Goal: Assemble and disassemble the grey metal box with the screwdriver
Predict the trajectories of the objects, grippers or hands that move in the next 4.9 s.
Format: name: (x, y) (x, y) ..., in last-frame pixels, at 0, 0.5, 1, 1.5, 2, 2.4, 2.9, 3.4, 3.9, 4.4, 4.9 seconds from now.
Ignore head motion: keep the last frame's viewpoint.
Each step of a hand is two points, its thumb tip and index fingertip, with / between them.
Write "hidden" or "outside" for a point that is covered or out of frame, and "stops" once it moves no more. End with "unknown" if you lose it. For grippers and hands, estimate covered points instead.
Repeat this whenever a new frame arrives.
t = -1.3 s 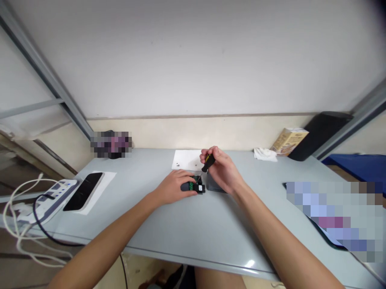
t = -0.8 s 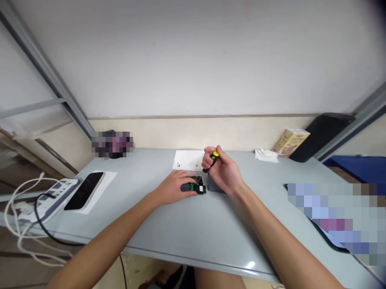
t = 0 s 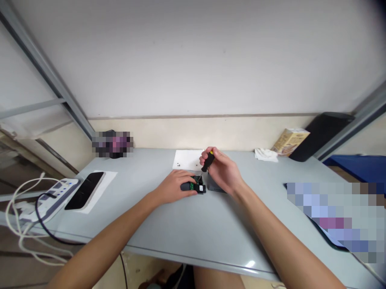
right hand: (213, 147)/(208, 152) (220, 142)/(213, 152) (217, 145)/(216, 155) (211, 150)/(217, 157) (212, 149)/(213, 153) (219, 143)/(212, 149) (216, 144)/(213, 152) (210, 149)/(214, 155) (212, 149)/(213, 156) (210, 149)/(209, 156) (206, 149)/(206, 154)

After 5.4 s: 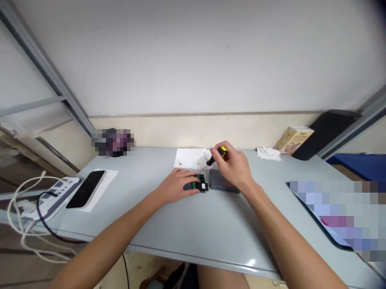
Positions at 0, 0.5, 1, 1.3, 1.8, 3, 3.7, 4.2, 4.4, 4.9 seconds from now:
black and yellow screwdriver: (213, 159) (212, 156) (213, 155) (211, 157) (209, 157) (205, 158) (202, 161) (195, 161) stops
left hand: (200, 191)/(199, 185) (193, 180)/(198, 179) (185, 170)/(189, 170) (187, 171)/(188, 165) (185, 169)/(188, 172) (185, 172)/(191, 170) (182, 170)/(185, 176) stops
right hand: (211, 149)/(214, 152) (212, 150)/(214, 153) (216, 148)/(218, 152) (218, 145)/(216, 153) (216, 146)/(214, 153) (210, 153)/(210, 151) (204, 156)/(205, 154) (198, 154)/(194, 151) (189, 149)/(195, 150) (195, 145)/(195, 148)

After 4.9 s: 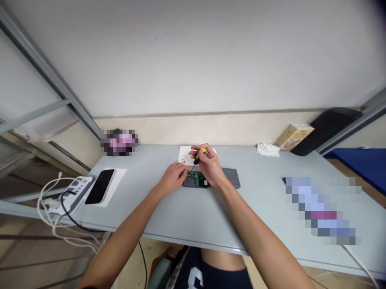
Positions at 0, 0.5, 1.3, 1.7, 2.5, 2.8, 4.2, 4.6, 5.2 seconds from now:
left hand: (187, 170)/(190, 174) (188, 170)/(190, 174) (187, 170)/(191, 174) (187, 170)/(190, 174) (134, 150)/(128, 141) (135, 151)/(129, 143) (187, 170)/(190, 173) stops
right hand: (198, 148)/(199, 150) (202, 145)/(195, 150) (203, 145)/(195, 149) (197, 148)/(191, 153) (200, 149)/(194, 155) (199, 149)/(193, 156) (205, 145)/(198, 150) (206, 145)/(197, 151) (203, 148)/(203, 158)

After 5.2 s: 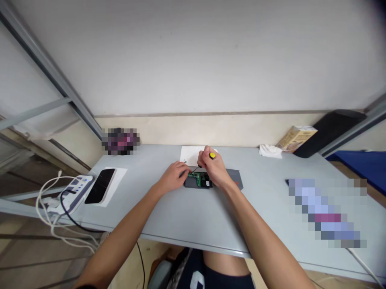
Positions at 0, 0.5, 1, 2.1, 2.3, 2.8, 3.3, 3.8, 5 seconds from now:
right hand: (206, 148)/(205, 158) (203, 150)/(204, 158) (202, 153)/(203, 157) (204, 153)/(206, 156) (214, 145)/(203, 150) (215, 145)/(206, 151) (210, 148)/(207, 155) (200, 154)/(201, 154) (199, 153)/(203, 157)

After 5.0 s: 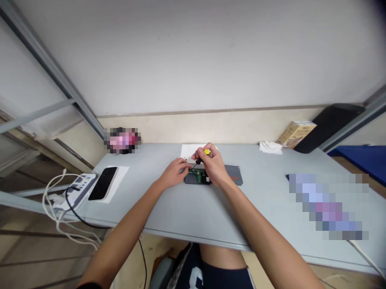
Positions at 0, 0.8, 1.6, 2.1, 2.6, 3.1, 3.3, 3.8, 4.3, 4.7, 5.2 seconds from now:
black and yellow screwdriver: (200, 160) (200, 157) (232, 164) (230, 168) (213, 170) (217, 160) (227, 149) (210, 148) (203, 153) stops
grey metal box base with circuit board: (197, 177) (198, 177) (198, 177) (200, 179) (197, 179) (204, 179) (204, 176) (204, 171) stops
grey metal box cover: (229, 175) (229, 175) (227, 174) (219, 174) (207, 179) (208, 177) (206, 172) (205, 164) stops
left hand: (188, 168)/(193, 170) (188, 169)/(194, 171) (192, 187)/(196, 166) (194, 187)/(198, 168) (200, 193)/(201, 163) (200, 182)/(200, 171) (197, 171)/(198, 173) (190, 160)/(190, 172) (180, 160)/(184, 159) (182, 163)/(187, 159) (185, 164)/(191, 161)
right hand: (198, 149)/(202, 153) (203, 146)/(198, 145) (225, 178)/(220, 161) (221, 181)/(218, 165) (212, 190)/(205, 172) (209, 161)/(207, 159) (218, 149)/(218, 144) (215, 147)/(215, 142) (210, 150)/(209, 146) stops

